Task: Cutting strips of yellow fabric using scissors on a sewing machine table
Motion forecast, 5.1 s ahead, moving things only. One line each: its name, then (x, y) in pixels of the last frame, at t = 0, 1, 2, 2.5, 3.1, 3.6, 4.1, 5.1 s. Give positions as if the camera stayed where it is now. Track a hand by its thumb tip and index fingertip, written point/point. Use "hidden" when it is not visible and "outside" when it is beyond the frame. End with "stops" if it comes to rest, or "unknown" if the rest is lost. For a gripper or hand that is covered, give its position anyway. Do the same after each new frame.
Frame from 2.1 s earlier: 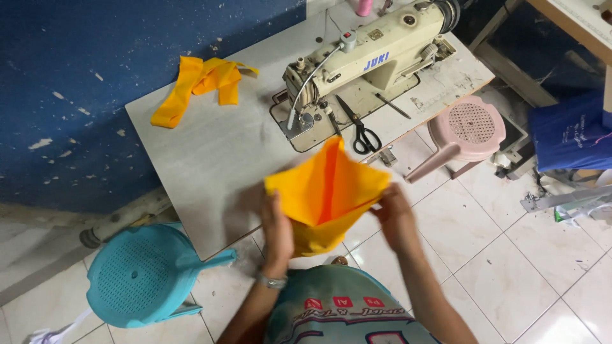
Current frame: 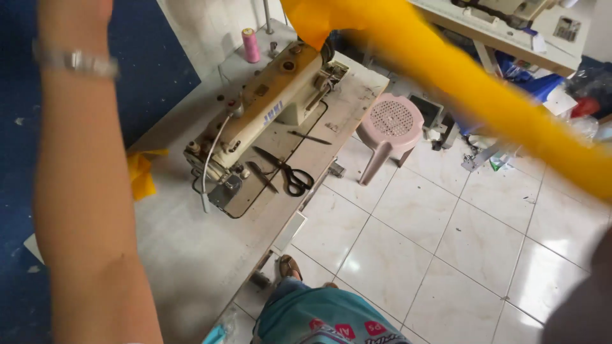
large yellow fabric piece: (440, 72) (240, 139) (299, 148) (359, 198) (387, 253) (396, 250) (386, 211) (469, 83)
left hand: (259, 114)/(254, 111) (130, 163)/(159, 158) (338, 244)/(341, 239) (349, 205)/(341, 201) (389, 225)/(387, 230) (392, 213)/(394, 212) (325, 202)/(330, 183) (436, 232)/(391, 192)

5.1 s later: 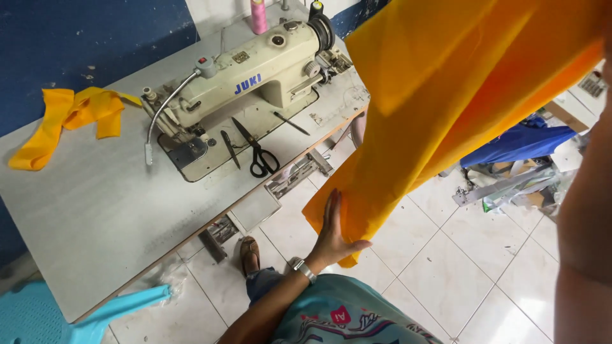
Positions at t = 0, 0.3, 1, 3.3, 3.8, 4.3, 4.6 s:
large yellow fabric piece: (445, 100) (450, 97) (240, 46) (276, 68) (274, 73) (276, 82) (274, 71)
left hand: (371, 246)/(341, 194) (364, 218)/(354, 202) outside (87, 135)/(84, 138) (111, 167)/(107, 169) (185, 204)/(178, 208) (217, 189)/(214, 186)

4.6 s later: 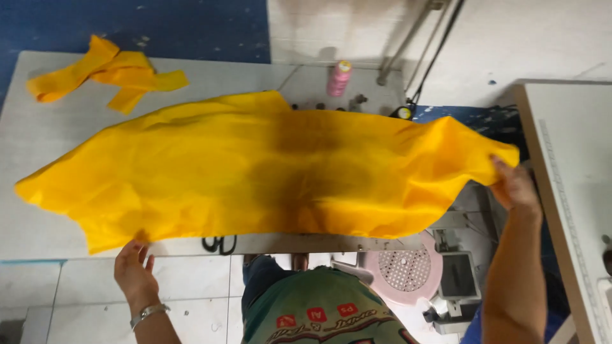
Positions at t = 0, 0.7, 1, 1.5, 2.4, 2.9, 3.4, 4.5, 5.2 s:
large yellow fabric piece: (277, 174) (273, 178) (279, 181) (215, 172) (270, 170) (292, 169) (231, 166) outside outside
left hand: (134, 250)/(134, 243) (41, 259)/(44, 247) outside (240, 173)/(248, 165) (166, 94)/(184, 98) (234, 90)/(241, 101) (139, 96)/(148, 88) outside outside
right hand: (484, 160)/(479, 148) (475, 227)/(466, 216) (487, 200)/(486, 196) (231, 245)/(230, 226) unknown

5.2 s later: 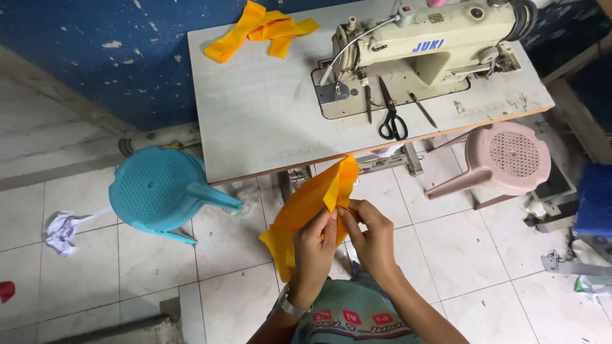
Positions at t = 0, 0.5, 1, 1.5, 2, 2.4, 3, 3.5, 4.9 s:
large yellow fabric piece: (314, 205) (310, 204) (343, 208) (266, 223) (328, 226) (312, 214) (302, 267) (315, 265) (255, 210)
left hand: (336, 215)/(336, 221) (320, 226)/(319, 220) (319, 228)/(316, 225) (161, 187)/(170, 193) (163, 187)/(174, 180) (118, 189)/(132, 189) (249, 152)/(263, 157) (300, 175)/(312, 161) (206, 145)/(216, 140)
right hand: (341, 212)/(340, 205) (326, 225)/(326, 208) (345, 240)/(315, 216) (393, 243)/(388, 235) (506, 183)/(509, 168) (521, 206)/(532, 181) (501, 229)/(511, 213) (346, 171)/(369, 132) (315, 288)/(314, 272)

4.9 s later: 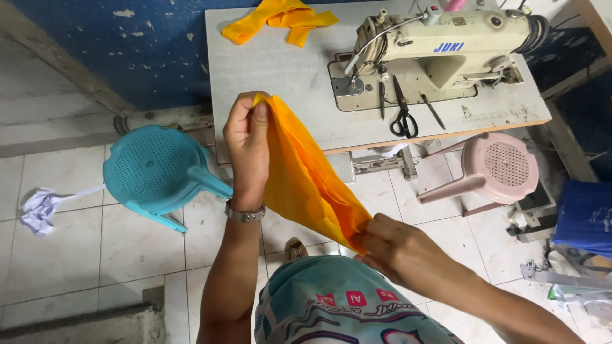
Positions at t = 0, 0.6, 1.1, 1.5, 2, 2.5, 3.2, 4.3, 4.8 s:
large yellow fabric piece: (304, 177) (303, 187) (267, 200) (183, 125) (260, 89) (270, 83) (273, 87) (268, 93) (265, 90)
black scissors: (403, 109) (403, 109) (403, 109) (403, 109) (403, 109) (403, 109) (403, 109) (339, 156) (319, 143)
left hand: (263, 105)/(269, 103) (248, 115)/(255, 116) (181, 163)/(192, 166) (85, 66)/(73, 59) (313, 58)/(318, 58) (324, 60)/(324, 58) (306, 83)/(306, 69) (311, 104)/(304, 84) (304, 96)/(299, 81)
right hand: (358, 258)/(355, 244) (379, 249)/(373, 237) (305, 247)/(309, 243) (261, 168)/(272, 164) (330, 123)/(327, 128) (308, 91)/(314, 81) (377, 124)/(385, 112) (335, 173)/(331, 188) (310, 161)/(316, 172)

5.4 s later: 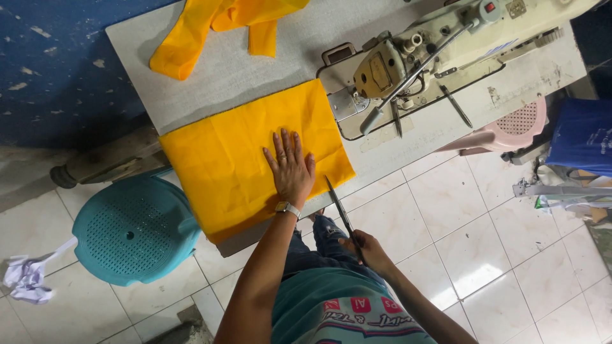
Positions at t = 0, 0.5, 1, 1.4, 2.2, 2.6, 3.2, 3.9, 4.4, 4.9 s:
black scissors: (345, 221) (347, 222) (343, 213) (340, 214) (339, 211) (339, 211) (340, 210) (339, 207) (336, 199) (334, 196)
right hand: (337, 241)/(345, 245) (342, 242)/(349, 246) (336, 236)/(345, 238) (337, 237)/(344, 241) (335, 234)/(342, 238) (335, 233)/(341, 236) (336, 233)/(343, 238) (334, 227)/(341, 233) (333, 221)/(340, 226) (329, 219)/(337, 223)

